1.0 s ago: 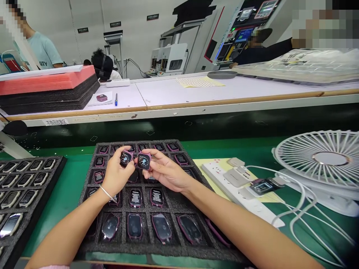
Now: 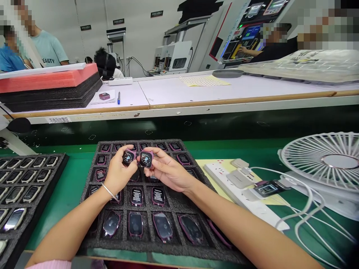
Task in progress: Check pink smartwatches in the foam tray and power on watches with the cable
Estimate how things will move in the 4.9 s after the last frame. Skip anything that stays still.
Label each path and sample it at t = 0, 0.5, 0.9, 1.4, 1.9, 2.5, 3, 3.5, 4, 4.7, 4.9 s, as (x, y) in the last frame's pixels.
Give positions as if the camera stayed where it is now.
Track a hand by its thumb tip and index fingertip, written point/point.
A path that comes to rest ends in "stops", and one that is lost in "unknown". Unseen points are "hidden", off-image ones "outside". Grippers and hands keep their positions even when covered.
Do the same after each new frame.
pink smartwatch: (128, 158) (129, 157) (128, 158) (129, 158) (133, 155) (137, 159) (137, 159) stops
pink smartwatch: (146, 159) (145, 159) (145, 160) (145, 161) (152, 155) (152, 156) stops
left hand: (134, 161)/(133, 147) (134, 161)/(134, 147) (135, 160)/(134, 148) (134, 161)/(134, 148) (133, 151)/(133, 144) (138, 159)/(136, 151) (140, 161)/(138, 151) (140, 161)/(137, 151) (139, 157)/(139, 152) (139, 162)/(140, 153) (140, 161)/(139, 153)
right hand: (152, 161)/(144, 151) (152, 161)/(144, 151) (151, 162)/(144, 152) (151, 162)/(144, 153) (155, 149)/(149, 147) (151, 160)/(147, 149) (151, 159)/(148, 149) (152, 161)/(147, 149) stops

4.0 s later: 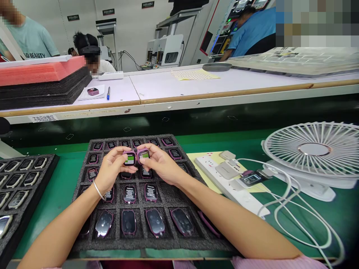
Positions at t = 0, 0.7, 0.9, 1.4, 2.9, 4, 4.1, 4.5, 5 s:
pink smartwatch: (130, 158) (130, 159) (130, 159) (129, 159) (121, 186) (125, 145) (125, 144) (114, 104) (104, 89)
pink smartwatch: (144, 156) (144, 157) (143, 157) (142, 156) hidden (150, 146) (149, 146) (138, 99) (142, 77)
left hand: (130, 155)/(129, 150) (130, 160)/(131, 151) (130, 159)/(130, 151) (132, 159)/(129, 150) (134, 204)/(126, 156) (123, 142)/(125, 133) (121, 139)/(125, 134) (105, 90)/(114, 91) (88, 75)/(106, 69)

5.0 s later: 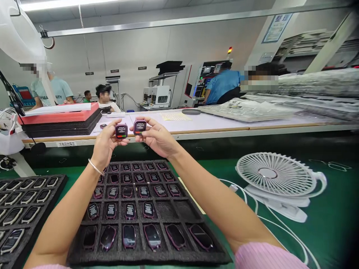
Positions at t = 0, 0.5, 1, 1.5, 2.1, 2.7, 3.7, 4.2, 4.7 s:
pink smartwatch: (121, 131) (128, 194) (128, 197) (128, 194) (130, 192) (130, 175) (123, 100) (121, 99) (123, 122)
pink smartwatch: (140, 127) (143, 189) (146, 193) (144, 190) (147, 187) (144, 173) (140, 95) (141, 94) (141, 119)
left hand: (116, 126)/(122, 121) (131, 198)/(129, 181) (134, 204)/(131, 186) (134, 203)/(130, 185) (131, 194)/(131, 181) (129, 176)/(130, 165) (130, 108)/(123, 85) (128, 108)/(121, 82) (131, 131)/(124, 109)
right hand: (141, 136)/(137, 121) (146, 198)/(138, 180) (149, 204)/(140, 183) (146, 199)/(139, 182) (145, 191)/(142, 180) (143, 175)/(140, 167) (142, 105)/(138, 85) (143, 104)/(137, 84) (141, 128)/(137, 110)

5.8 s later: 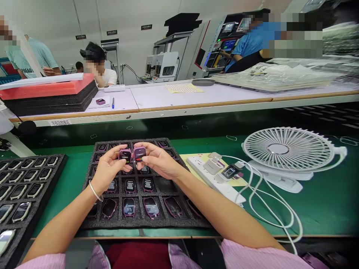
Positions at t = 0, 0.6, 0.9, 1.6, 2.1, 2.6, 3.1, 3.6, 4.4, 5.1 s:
pink smartwatch: (125, 155) (126, 158) (126, 181) (146, 176) (156, 173) (171, 178) (170, 160) stops
pink smartwatch: (140, 154) (141, 155) (149, 174) (176, 176) (181, 169) (196, 170) (191, 178) (177, 174) stops
pink smartwatch: (93, 210) (93, 210) (93, 210) (93, 210) (93, 210) (93, 210) (93, 210) (93, 210) (104, 206) (102, 179)
pink smartwatch: (109, 208) (109, 208) (109, 208) (109, 208) (109, 208) (109, 208) (109, 208) (109, 208) (117, 204) (123, 180)
left hand: (129, 159)/(127, 146) (129, 159)/(128, 147) (122, 181)/(129, 167) unknown
right hand: (141, 159)/(135, 147) (141, 160)/(136, 148) (157, 172)/(143, 168) (192, 191)/(167, 185) (172, 172)/(170, 168) (192, 184)/(182, 165) (191, 189)/(181, 175) (186, 218)/(191, 224) (116, 207)/(121, 198) (119, 183)/(122, 180)

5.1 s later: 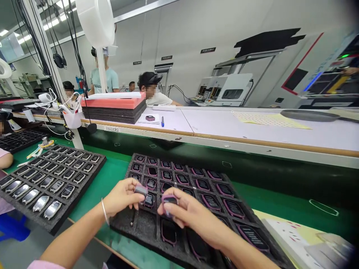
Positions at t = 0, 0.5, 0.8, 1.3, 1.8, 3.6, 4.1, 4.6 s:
pink smartwatch: (140, 191) (164, 176) (163, 180) (159, 178) (157, 175) (165, 185) stops
pink smartwatch: (169, 203) (183, 186) (183, 190) (182, 189) (187, 186) hidden hidden hidden
left hand: (146, 198)/(141, 191) (171, 182)/(170, 175) (169, 188)/(168, 178) (165, 184)/(164, 175) (161, 181)/(161, 170) (167, 194)/(169, 180) stops
right hand: (161, 204)/(162, 202) (186, 185)/(176, 178) (186, 190)/(178, 182) (185, 189)/(178, 182) (190, 184)/(181, 174) unknown

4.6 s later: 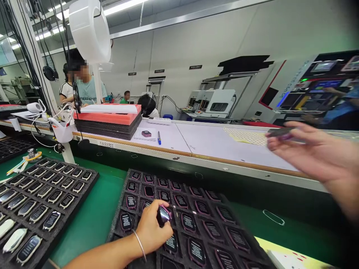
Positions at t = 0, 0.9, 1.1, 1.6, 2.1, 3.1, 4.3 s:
left hand: (165, 225)/(168, 207) (165, 217)/(165, 204) (166, 216)/(165, 203) (167, 217)/(165, 205) (168, 217)/(165, 204) (172, 219)/(167, 204) (171, 217)/(168, 203)

